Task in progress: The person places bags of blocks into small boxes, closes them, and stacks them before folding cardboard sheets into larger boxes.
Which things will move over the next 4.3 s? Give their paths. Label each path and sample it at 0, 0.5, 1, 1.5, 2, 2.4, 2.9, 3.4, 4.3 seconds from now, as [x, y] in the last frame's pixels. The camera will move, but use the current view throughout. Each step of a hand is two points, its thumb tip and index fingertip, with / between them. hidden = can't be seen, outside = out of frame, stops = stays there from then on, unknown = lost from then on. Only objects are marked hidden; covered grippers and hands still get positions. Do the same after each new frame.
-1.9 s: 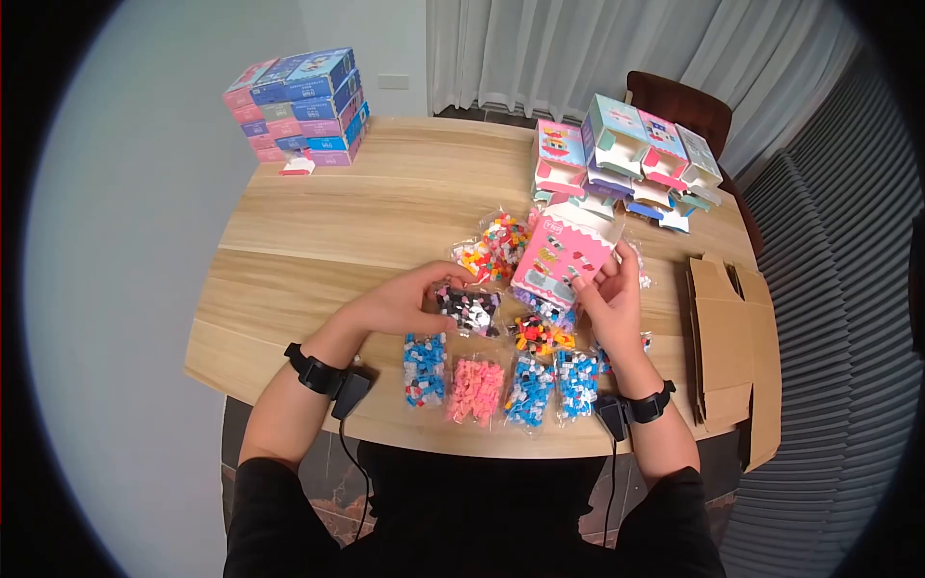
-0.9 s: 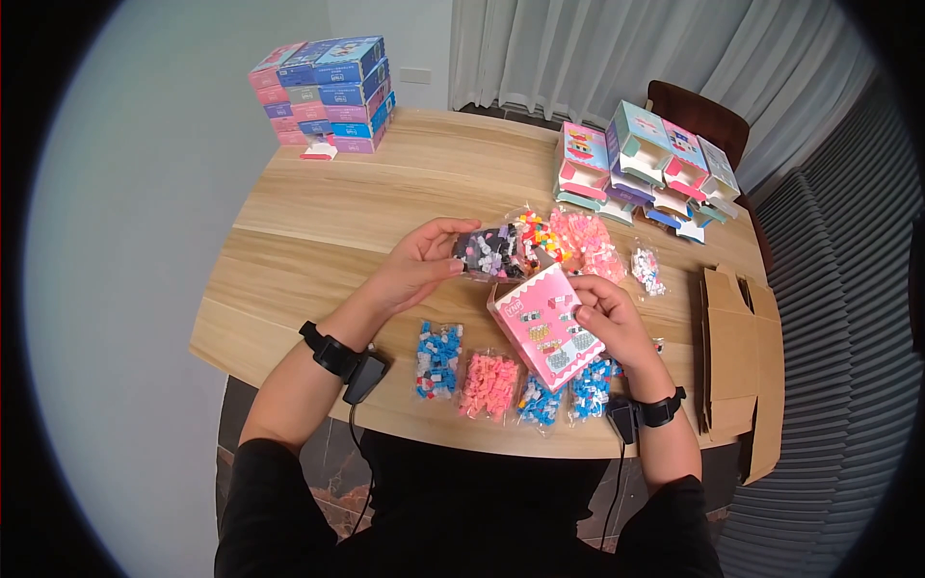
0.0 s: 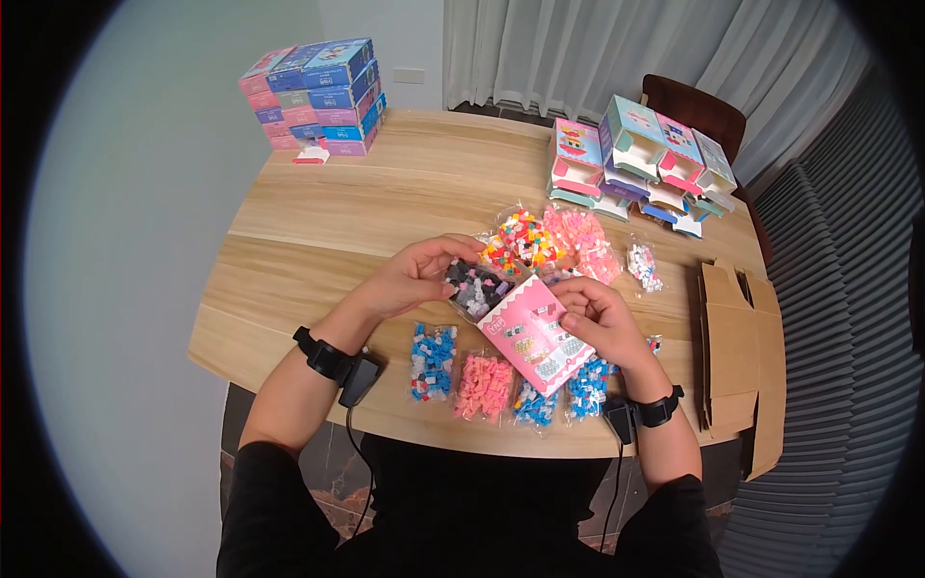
pink box with white scalloped trim: [536, 334] [530, 333] [528, 330] [520, 340] [514, 336] [498, 291] [406, 197] [416, 195] [411, 135]
left hand: [452, 296]/[474, 260] [469, 291]/[492, 266] [470, 308]/[502, 260] [476, 324]/[496, 301] [476, 305]/[490, 283] [454, 271]/[473, 237] [390, 211]/[371, 198] [416, 236]/[409, 216] [417, 154]/[410, 144]
right hand: [561, 320]/[551, 292] [557, 323]/[549, 295] [560, 318]/[546, 295] [551, 323]/[537, 303] [543, 326]/[532, 303] [570, 296]/[547, 281] [556, 307]/[543, 289] [554, 306]/[543, 294] [552, 310]/[542, 301]

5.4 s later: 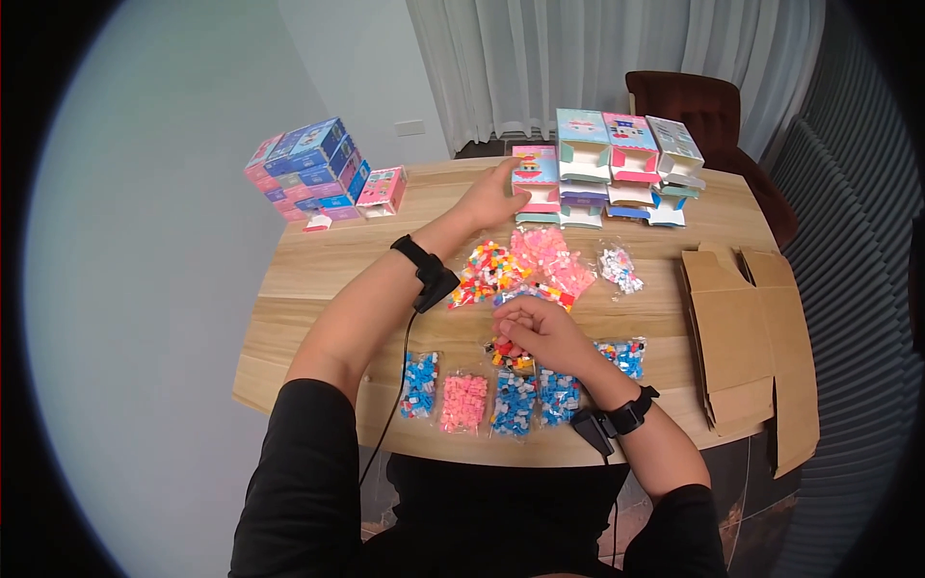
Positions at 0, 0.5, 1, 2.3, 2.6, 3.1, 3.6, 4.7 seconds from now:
pink and light blue box with duck picture: [535, 171] [529, 171] [509, 185] [560, 284] [551, 282] [546, 284] [526, 291] [517, 294]
bag of red, yellow and white blocks: [480, 276] [480, 276] [480, 276] [477, 277] [472, 279] [425, 259] [380, 195] [395, 277]
left hand: [526, 194]/[515, 161] [525, 196]/[507, 166] [472, 174]/[472, 165] [452, 301]/[441, 278] [448, 301]/[444, 271] [410, 261]/[418, 238] [345, 209]/[341, 175] [354, 276]/[381, 242]
right hand: [502, 326]/[495, 319] [503, 325]/[495, 319] [504, 324]/[497, 317] [575, 277]/[542, 263] [572, 278]/[539, 263] [566, 278]/[536, 261] [543, 295]/[527, 265] [533, 306]/[524, 271]

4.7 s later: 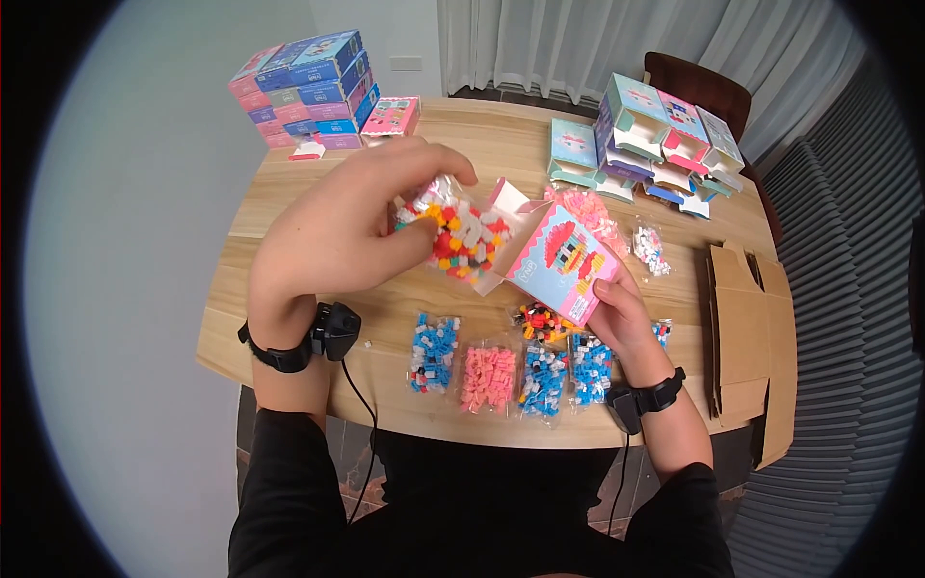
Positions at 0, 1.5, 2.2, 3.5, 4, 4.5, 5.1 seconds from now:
pink and light blue box with duck picture: [559, 262] [549, 266] [546, 268] [540, 274] [538, 278] stops
bag of red, yellow and white blocks: [457, 231] [489, 217] [490, 224] [486, 243] [481, 238] [472, 235] hidden
left hand: [406, 226]/[454, 182] [470, 211]/[485, 157] [461, 213]/[471, 161] [474, 233]/[482, 203] [496, 244]/[479, 218] [491, 236]/[462, 218] [509, 230]/[497, 207]
right hand: [596, 282]/[581, 240] [580, 296]/[574, 246] [578, 298]/[573, 248] [573, 300]/[569, 249] [565, 312]/[568, 254] stops

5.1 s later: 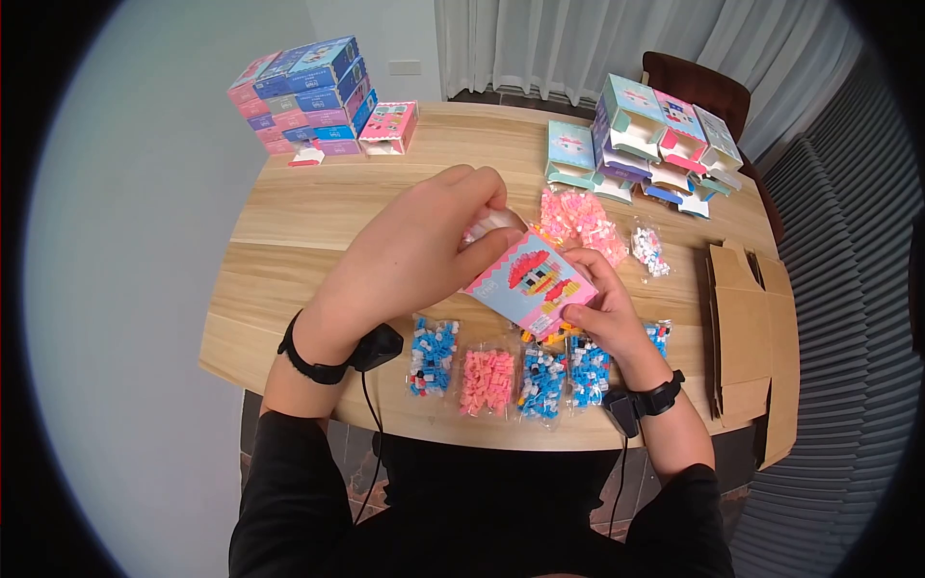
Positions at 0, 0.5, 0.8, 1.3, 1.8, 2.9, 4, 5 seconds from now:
pink and light blue box with duck picture: [530, 282] [541, 269] [543, 271] [543, 269] [541, 268] [539, 278] [389, 108] [384, 113]
left hand: [503, 234]/[490, 211] [465, 226]/[499, 198] [476, 243]/[527, 204] [485, 215]/[500, 193] [492, 219]/[497, 205] [515, 245]/[509, 229] [364, 116]/[366, 122] [374, 159]/[378, 159]
right hand: [560, 313]/[563, 257] [570, 303]/[569, 255] [573, 304]/[569, 255] [572, 300]/[570, 252] [568, 303]/[570, 254] [568, 305]/[567, 254] [587, 287]/[567, 260] [583, 288]/[564, 266]

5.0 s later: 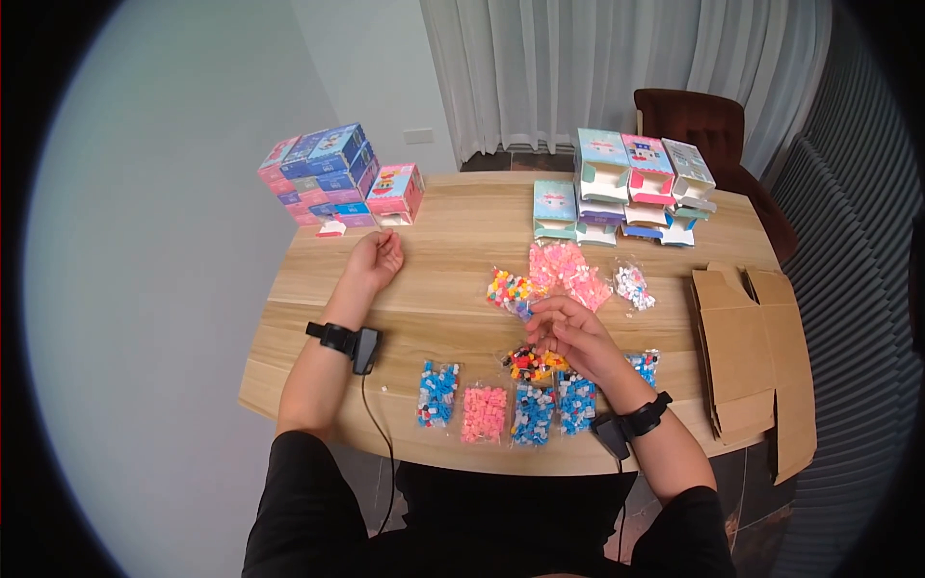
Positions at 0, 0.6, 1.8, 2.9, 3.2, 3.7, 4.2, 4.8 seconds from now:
mint green box with white character: [554, 207] [554, 207] [537, 203] [428, 302] [432, 284] [490, 295] [525, 327] [508, 346]
bag of blue and white blocks: [437, 393] [437, 393] [437, 393] [437, 393] [437, 393] [437, 393] [436, 388] [427, 290]
left hand: [385, 231]/[389, 230] [386, 258]/[385, 270] [387, 257]/[380, 275] [390, 286]/[424, 268] [399, 284]/[427, 264] [423, 360]/[440, 349] [426, 384]/[440, 365] [402, 280]/[410, 268]
right hand: [553, 325]/[536, 308] [551, 327]/[532, 310] [542, 237]/[541, 229] [446, 257]/[443, 243] [450, 284]/[460, 261] [490, 304]/[491, 277] [536, 340]/[530, 300] [526, 354]/[521, 307]

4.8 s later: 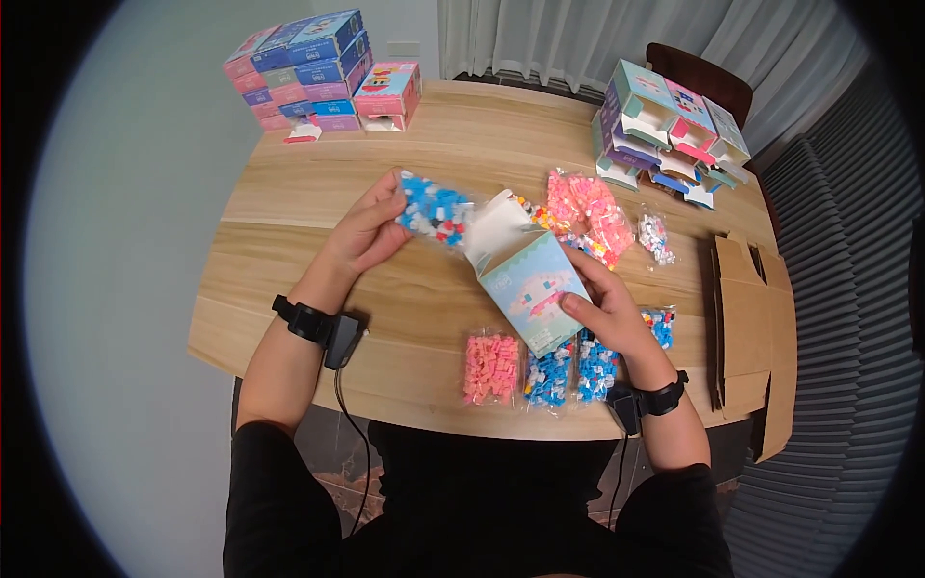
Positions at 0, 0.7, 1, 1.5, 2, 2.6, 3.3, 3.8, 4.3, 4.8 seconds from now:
mint green box with white character: [533, 290] [528, 294] [522, 295] [532, 283] [517, 283] [512, 284] [512, 285] [509, 289] [520, 272] [416, 77]
bag of blue and white blocks: [435, 210] [476, 248] [486, 253] [502, 260] hidden hidden hidden hidden hidden hidden
left hand: [405, 194]/[415, 180] [448, 225]/[467, 221] [465, 268]/[486, 253] [433, 220]/[470, 225] [455, 247]/[477, 235] [461, 257]/[474, 236] [460, 253]/[476, 237] [459, 278]/[484, 257] [438, 207]/[438, 240] [429, 195]/[425, 229]
right hand: [560, 303]/[555, 244] [558, 299]/[551, 260] [561, 306]/[552, 259] [573, 301]/[560, 254] [564, 306]/[550, 257] [564, 309]/[549, 260] [564, 305]/[551, 261] [562, 308]/[550, 266] [572, 298]/[559, 241] [453, 86]/[445, 86]

